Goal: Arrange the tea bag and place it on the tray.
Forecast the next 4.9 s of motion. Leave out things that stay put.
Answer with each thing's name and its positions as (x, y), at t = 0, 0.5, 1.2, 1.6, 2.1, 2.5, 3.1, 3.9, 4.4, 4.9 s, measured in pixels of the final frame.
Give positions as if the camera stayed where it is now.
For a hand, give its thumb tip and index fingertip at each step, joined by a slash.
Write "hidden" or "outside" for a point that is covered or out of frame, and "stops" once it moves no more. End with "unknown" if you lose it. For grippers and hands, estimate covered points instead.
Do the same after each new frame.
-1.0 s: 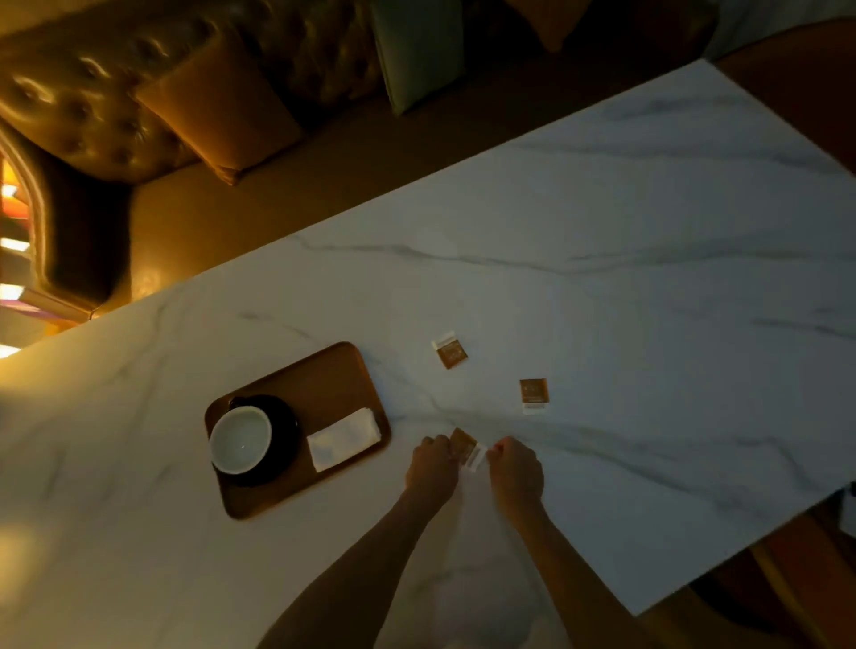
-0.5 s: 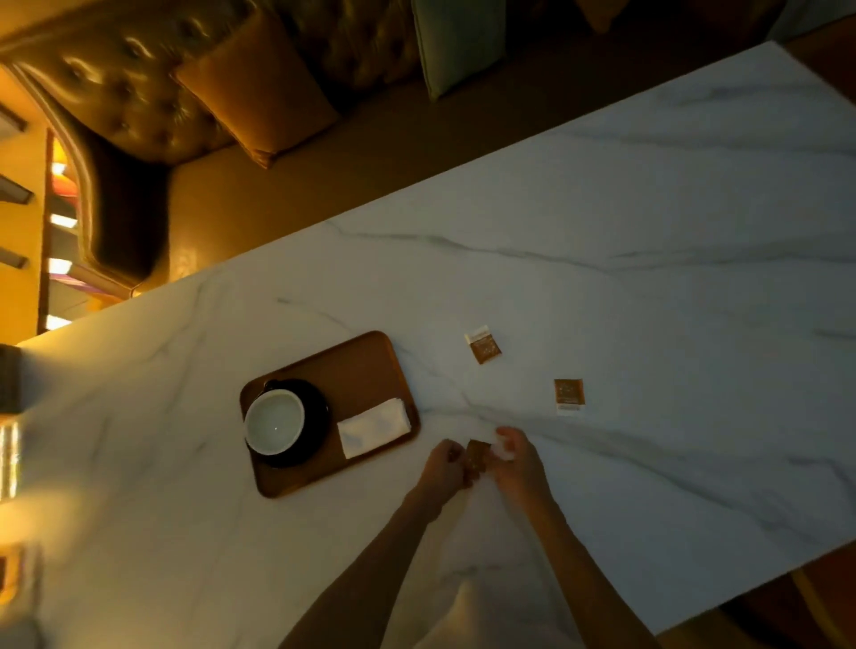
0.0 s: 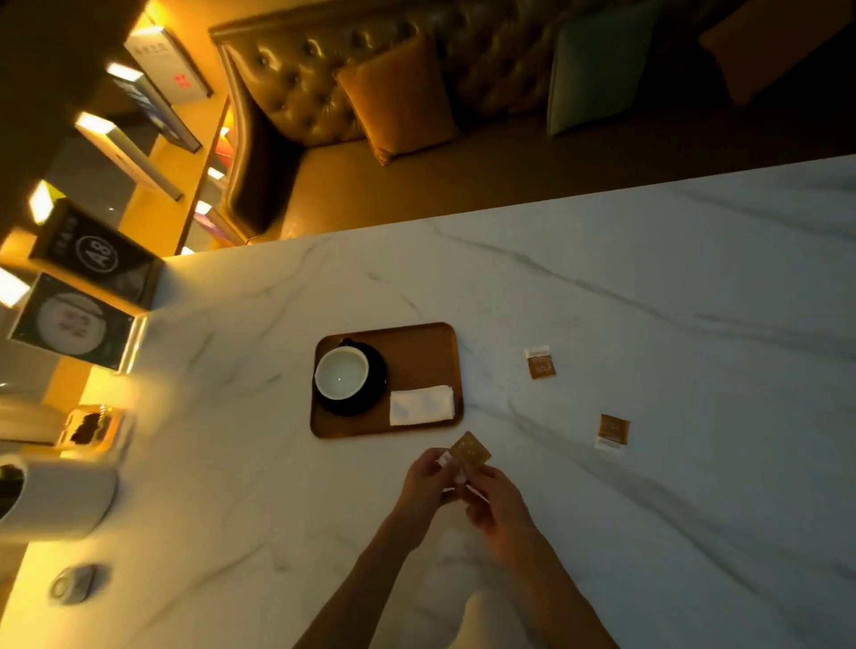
brown and white tea bag: (465, 451) (474, 408) (434, 407) (438, 421) (454, 443) (463, 435) (427, 431) hidden hidden hidden
brown and white tea bag: (540, 363) (540, 363) (515, 363) (459, 420) (454, 440) (463, 433) (427, 429) hidden hidden hidden
brown and white tea bag: (613, 432) (613, 432) (613, 432) (613, 432) (613, 432) (597, 435) (472, 409) (423, 440) (421, 447) (415, 446)
left hand: (454, 460)/(461, 463) (486, 401)/(490, 411) (434, 397)/(429, 395) (446, 414)/(450, 417) (456, 433)/(455, 427) (469, 425)/(466, 421) (423, 421)/(421, 402) (411, 420)/(421, 415) (393, 438)/(416, 427) (404, 440)/(419, 426)
right hand: (461, 469)/(461, 469) (479, 412)/(485, 417) (515, 368)/(519, 371) (446, 422)/(453, 411) (508, 406)/(525, 386) (595, 432)/(607, 423) (484, 407)/(486, 400) (441, 442)/(442, 437) (435, 465)/(435, 446) (426, 454)/(437, 405)

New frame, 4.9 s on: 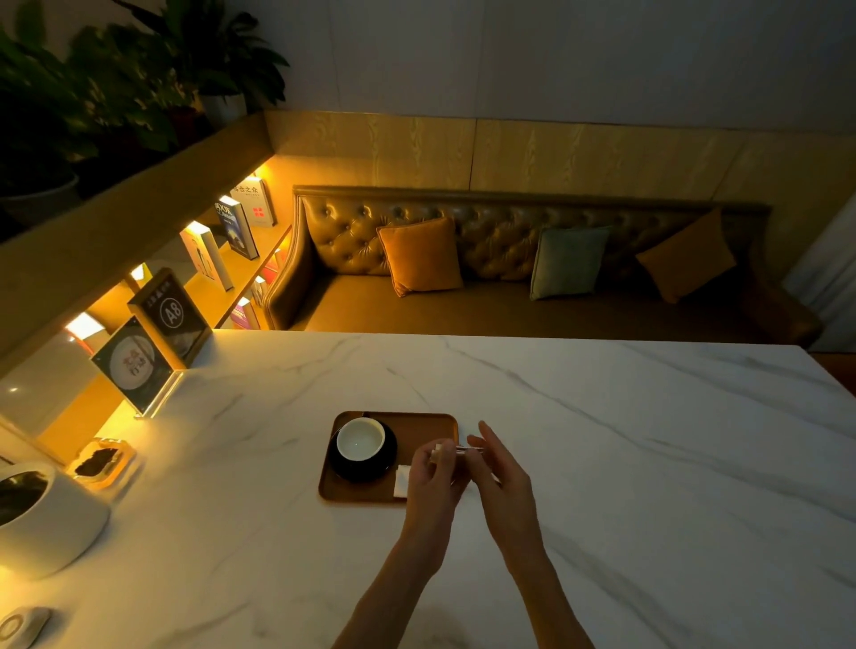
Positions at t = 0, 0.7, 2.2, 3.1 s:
brown and white tea bag: (457, 451) (474, 463) (431, 445) (428, 433)
left hand: (451, 444)/(458, 442) (465, 454)/(474, 453) (411, 454)/(415, 449) (415, 436)/(413, 438)
right hand: (469, 450)/(477, 421) (489, 461)/(484, 455) (445, 451)/(444, 445) (442, 436)/(444, 435)

